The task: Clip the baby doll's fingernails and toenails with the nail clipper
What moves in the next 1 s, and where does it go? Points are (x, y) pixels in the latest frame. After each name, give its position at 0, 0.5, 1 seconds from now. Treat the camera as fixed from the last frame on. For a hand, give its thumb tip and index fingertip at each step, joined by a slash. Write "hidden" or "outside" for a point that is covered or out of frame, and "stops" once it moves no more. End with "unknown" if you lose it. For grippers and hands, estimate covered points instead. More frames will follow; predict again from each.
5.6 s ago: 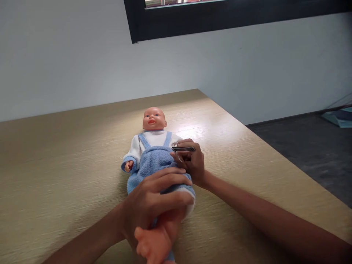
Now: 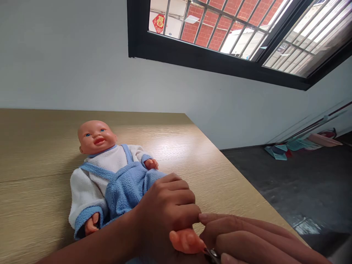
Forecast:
left hand: (202, 228)/(183, 222) (202, 238)/(185, 222) (203, 230)/(185, 225)

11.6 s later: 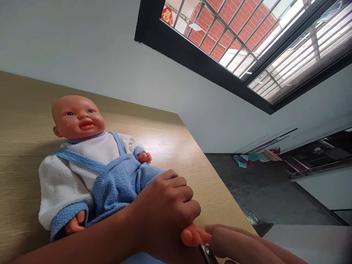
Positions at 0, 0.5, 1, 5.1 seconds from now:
left hand: (199, 228)/(180, 219) (195, 234)/(179, 221) (209, 251)/(181, 219) unknown

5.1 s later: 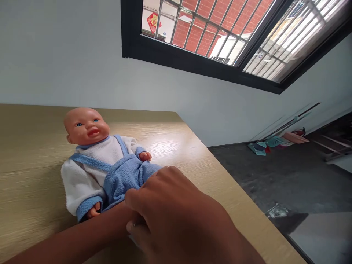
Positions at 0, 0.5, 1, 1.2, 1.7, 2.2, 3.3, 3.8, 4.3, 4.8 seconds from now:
baby doll in blue overalls: hidden (123, 191) (127, 213) (128, 212) (130, 209) (125, 215) (136, 210) (135, 208) (137, 202) (141, 197)
metal nail clipper: hidden (177, 135) (117, 172) (118, 176) (119, 173) (119, 175) (140, 184) (137, 181) (136, 186) (136, 160)
right hand: (137, 226)/(147, 224) (153, 150)/(170, 151) (100, 186)/(110, 179) (103, 183)/(112, 177) (103, 175)/(116, 174) (105, 176)/(115, 175) (148, 211)/(135, 195) (134, 198)/(128, 179) (145, 189)/(129, 182) (140, 162)/(133, 149)

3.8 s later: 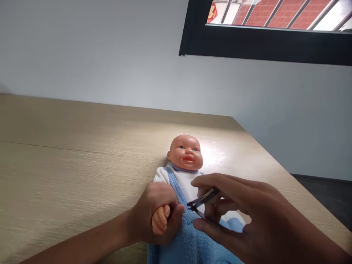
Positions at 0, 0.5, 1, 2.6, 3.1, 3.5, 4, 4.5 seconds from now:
baby doll in blue overalls: (193, 235) (194, 226) (200, 222) (195, 223) (201, 221) stops
metal nail clipper: (202, 203) (196, 206) (199, 173) hidden (206, 176) (208, 183) (208, 185) (208, 186)
left hand: (182, 211)/(170, 216) (182, 209)/(169, 217) (180, 210)/(166, 215) (178, 209)/(166, 215) (177, 205)/(168, 215) stops
right hand: (194, 222)/(193, 197) (206, 214)/(189, 199) (205, 178)/(196, 159) unknown

